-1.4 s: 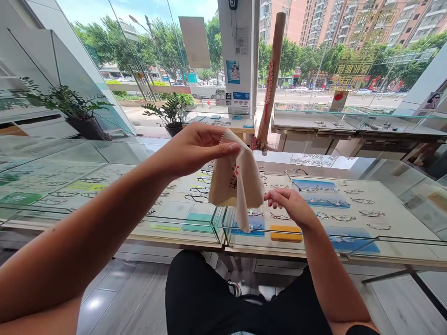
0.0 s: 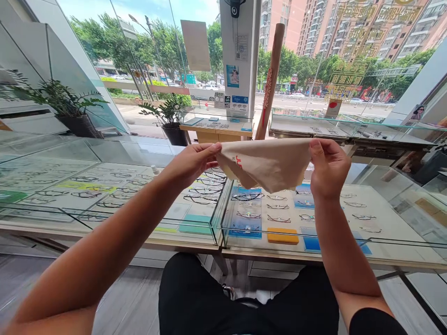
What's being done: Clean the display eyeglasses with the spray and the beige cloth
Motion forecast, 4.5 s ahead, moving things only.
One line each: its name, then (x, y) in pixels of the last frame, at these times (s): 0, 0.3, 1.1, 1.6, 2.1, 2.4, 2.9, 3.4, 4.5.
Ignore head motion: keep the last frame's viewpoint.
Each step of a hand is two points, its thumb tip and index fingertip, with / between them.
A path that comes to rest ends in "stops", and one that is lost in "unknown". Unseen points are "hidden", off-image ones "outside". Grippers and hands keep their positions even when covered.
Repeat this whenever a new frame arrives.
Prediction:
beige cleaning cloth: (265, 164) (264, 162) (272, 167) (269, 175) (267, 177) (266, 175) (254, 190) (235, 235) (257, 213)
left hand: (225, 144)/(224, 154) (226, 143)/(225, 152) (233, 140)/(228, 151) (232, 142)/(222, 150) (234, 155)/(228, 156) (227, 150)/(218, 155) (230, 147)/(221, 149) (231, 168)/(233, 176) (237, 190)/(238, 190)
right hand: (313, 140)/(309, 145) (309, 139)/(307, 144) (310, 147)/(315, 148) (307, 165)/(315, 169) (307, 166)/(309, 159) (312, 171)/(314, 170) (285, 200)/(295, 198) (255, 236)/(250, 233) (261, 195)/(272, 197)

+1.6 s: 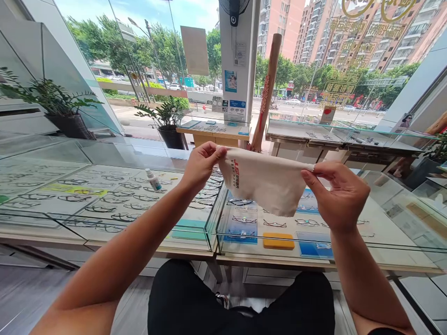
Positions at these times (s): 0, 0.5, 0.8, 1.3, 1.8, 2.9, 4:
beige cleaning cloth: (265, 181) (263, 183) (262, 181) (250, 195) (230, 241) (252, 219) (255, 205)
left hand: (228, 148)/(219, 155) (231, 161)/(225, 161) (224, 156)/(215, 160) (227, 152)/(217, 154) (227, 174)/(229, 182) (233, 196)/(234, 195) (245, 194)/(237, 198)
right hand: (302, 172)/(309, 175) (302, 172)/(304, 165) (306, 177)/(309, 176) (280, 206)/(289, 204) (250, 243)/(244, 240) (256, 202)/(267, 203) (276, 189)/(285, 186)

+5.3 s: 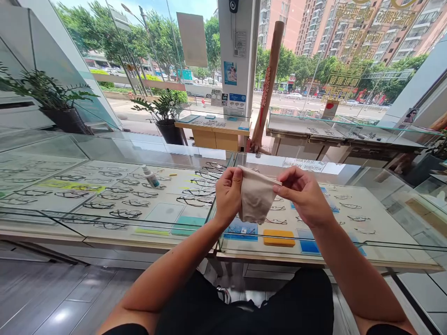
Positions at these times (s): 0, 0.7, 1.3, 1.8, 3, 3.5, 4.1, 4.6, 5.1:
beige cleaning cloth: (256, 195) (263, 214) (269, 196) (256, 179) (250, 160) (253, 162) (254, 162) (258, 132) (257, 126)
black half-rim eyeglasses: (291, 179) (291, 179) (291, 179) (289, 181) (254, 171) (255, 171) (256, 172) (265, 140) (259, 135)
left hand: (239, 169)/(242, 179) (268, 197)/(262, 204) (270, 187)/(269, 192) (256, 164)/(256, 166) (251, 162)/(244, 165) (254, 164)/(248, 162) (255, 170)/(257, 165) (262, 145)/(258, 141) (259, 127)/(254, 123)
right hand: (271, 190)/(282, 183) (266, 199)/(276, 214) (268, 177)/(279, 192) (287, 184)/(296, 185) (254, 169)/(252, 174) (255, 171)/(252, 176) (255, 171)/(253, 177) (263, 143)/(261, 149) (261, 135)/(258, 142)

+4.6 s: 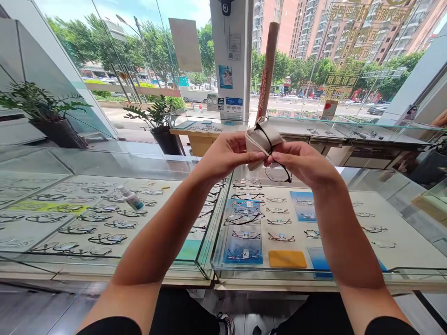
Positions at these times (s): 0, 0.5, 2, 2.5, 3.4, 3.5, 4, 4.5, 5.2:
beige cleaning cloth: (262, 142) (259, 134) (242, 129) (253, 139) (254, 146) (253, 147) (247, 152) (253, 145) (251, 154)
black half-rim eyeglasses: (272, 154) (264, 148) (250, 127) (263, 145) (262, 148) (262, 148) (258, 156) (262, 150) (265, 154)
left hand: (268, 161)/(262, 154) (262, 136)/(255, 131) (242, 121)/(237, 121) (264, 140)/(262, 137) (267, 152)/(263, 138) (268, 152)/(263, 139) (260, 129)/(251, 146) (261, 157)/(258, 144) (257, 151)/(246, 149)
right hand: (269, 158)/(266, 164) (266, 148)/(262, 156) (257, 155)/(251, 156) (265, 150)/(261, 155) (261, 148)/(264, 160) (261, 149)/(263, 161) (256, 156)/(259, 166) (262, 151)/(266, 163) (262, 156)/(266, 167)

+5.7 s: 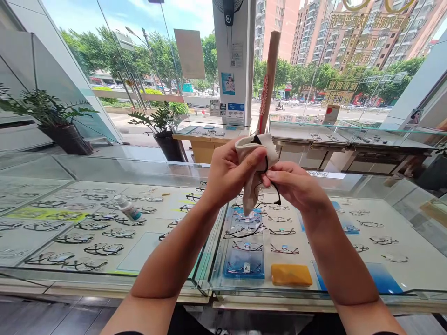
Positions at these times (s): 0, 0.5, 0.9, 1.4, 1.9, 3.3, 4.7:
beige cleaning cloth: (255, 166) (260, 158) (257, 162) (254, 163) (254, 156) (270, 174) (266, 176)
black half-rim eyeglasses: (267, 173) (270, 164) (270, 165) (263, 167) (284, 145) stops
left hand: (269, 149)/(257, 162) (273, 163)/(263, 154) (261, 148)/(257, 161) (262, 141)/(252, 157) (251, 133)/(260, 143) (280, 175)/(277, 171) (278, 153)/(270, 172)
right hand: (265, 174)/(267, 187) (267, 167)/(266, 180) (269, 167)/(270, 179) (261, 168)/(261, 181) (285, 146)/(283, 157) (287, 143)/(280, 153) (282, 148)/(278, 154)

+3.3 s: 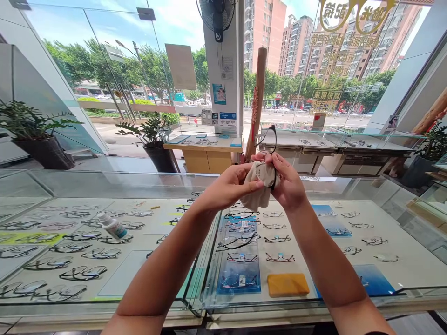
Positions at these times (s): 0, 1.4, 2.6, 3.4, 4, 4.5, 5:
left hand: (267, 186)/(266, 182) (265, 164)/(259, 182) (275, 180)/(266, 175) (265, 166)/(262, 185) (278, 183)/(265, 181) (268, 169)/(262, 185) (279, 181)/(269, 176)

